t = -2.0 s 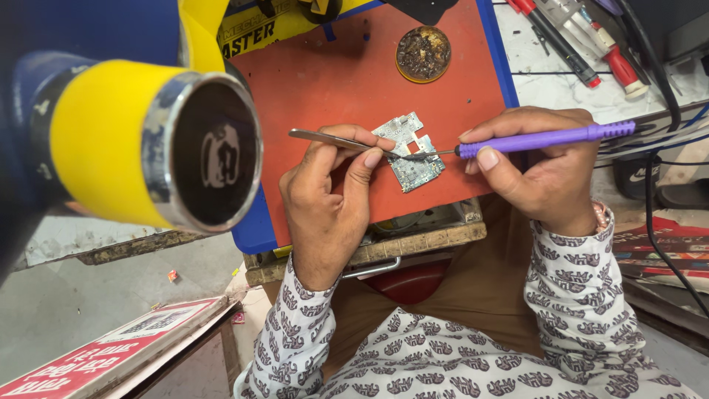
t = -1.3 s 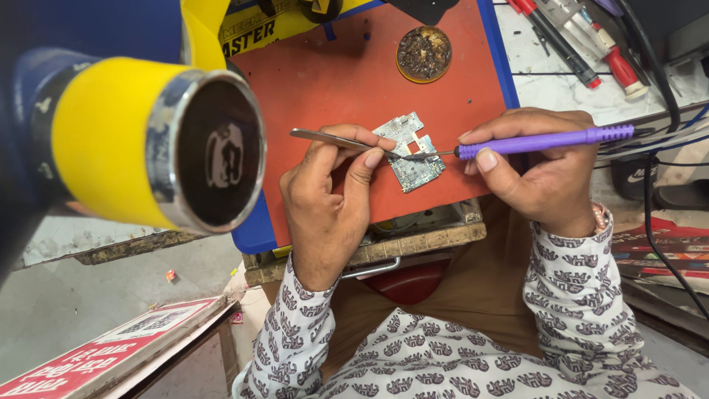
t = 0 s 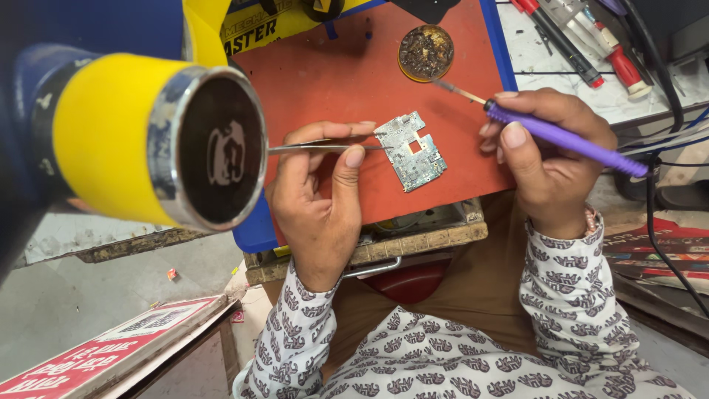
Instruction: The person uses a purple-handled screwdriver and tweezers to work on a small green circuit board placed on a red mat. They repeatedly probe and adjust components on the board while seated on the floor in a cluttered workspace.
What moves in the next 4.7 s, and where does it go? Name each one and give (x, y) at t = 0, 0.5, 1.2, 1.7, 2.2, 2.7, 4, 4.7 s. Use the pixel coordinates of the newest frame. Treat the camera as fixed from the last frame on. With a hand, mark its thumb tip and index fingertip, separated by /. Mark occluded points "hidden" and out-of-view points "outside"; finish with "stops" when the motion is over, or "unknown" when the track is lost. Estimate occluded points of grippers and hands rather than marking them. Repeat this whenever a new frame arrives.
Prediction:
purple-handled soldering iron: (539, 129) (501, 142) (456, 161) (486, 180) (493, 156) (473, 153) stops
left hand: (357, 146)/(345, 131) (349, 145)/(337, 124) (354, 144)/(342, 120) (347, 140)/(338, 117) (344, 143)/(335, 120) (357, 145)/(344, 126) stops
right hand: (510, 123)/(507, 105) (449, 161)/(467, 119) (404, 190)/(434, 134) (440, 172)/(458, 145) (424, 197)/(469, 143) (407, 202)/(446, 131) (408, 195)/(446, 125) (409, 198)/(447, 132)

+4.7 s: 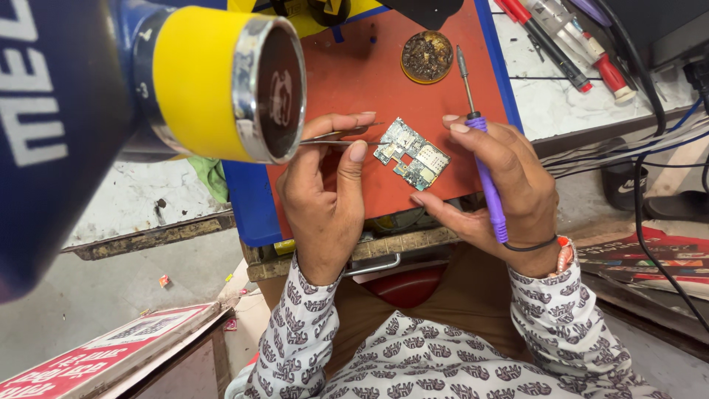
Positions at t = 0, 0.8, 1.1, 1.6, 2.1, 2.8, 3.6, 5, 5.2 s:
small green circuit board: (412, 155) (412, 155) (412, 155) (415, 153) (416, 153) (438, 161) (411, 176) (404, 172) (402, 173)
purple-handled soldering iron: (482, 147) (481, 149) (480, 146) (478, 146) (479, 146) (526, 123) (464, 137) (458, 140) (461, 136)
metal tweezers: (332, 140) (334, 139) (337, 140) (346, 142) (347, 142) (335, 145) (341, 140) (338, 146) (340, 146)
left hand: (362, 140)/(357, 121) (366, 139)/(360, 124) (368, 141)/(365, 125) (376, 147)/(377, 129) (376, 148)/(377, 130) (352, 148)/(340, 133) (367, 142)/(362, 124) (373, 149)/(370, 134) (374, 149)/(372, 131)
right hand: (416, 193)/(458, 126) (422, 186)/(456, 127) (418, 191)/(456, 127) (418, 189)/(451, 121) (419, 189)/(452, 123) (474, 136)/(507, 99) (400, 229)/(442, 124) (421, 196)/(434, 110) (419, 194)/(438, 110)

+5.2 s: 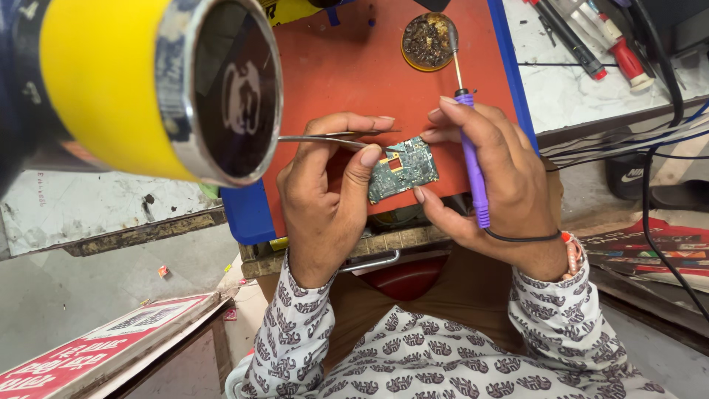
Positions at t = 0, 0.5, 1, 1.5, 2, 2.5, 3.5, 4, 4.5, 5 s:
purple-handled soldering iron: (468, 129) (484, 127) (525, 156) (553, 157) (551, 161) (552, 176) (528, 194) (524, 196) stops
metal tweezers: (336, 140) (334, 143) (316, 242) (305, 217) (297, 201) (306, 193) (293, 173) (320, 193) (326, 191) (326, 191)
left hand: (372, 142)/(371, 123) (365, 146)/(360, 134) (353, 200)/(334, 194) (336, 194)/(328, 187) (333, 184)/(321, 176) (345, 184)/(337, 169) (332, 167)/(323, 164) (362, 178)/(356, 167) stops
right hand: (421, 190)/(443, 101) (433, 176)/(465, 104) (507, 157)/(505, 136) (519, 151)/(539, 134) (534, 159)/(550, 145) (532, 165)/(545, 152) (488, 180)/(499, 171) (473, 183)/(483, 167) (466, 182)/(473, 169) (462, 180)/(470, 168)

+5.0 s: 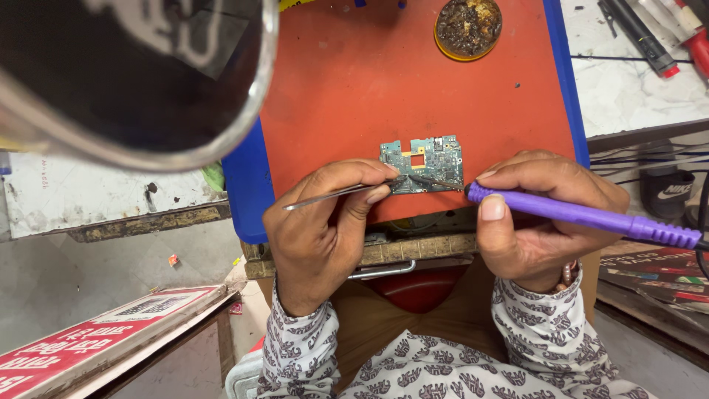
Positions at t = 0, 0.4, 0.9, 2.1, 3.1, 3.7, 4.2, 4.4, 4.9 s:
metal tweezers: (341, 193) (325, 191) (330, 187) stops
right hand: (490, 189)/(499, 174) (490, 189)/(499, 174) (489, 189)/(498, 174) (488, 188)/(498, 173) (494, 192)/(501, 174) (496, 193)/(506, 177) (510, 191)/(523, 182) stops

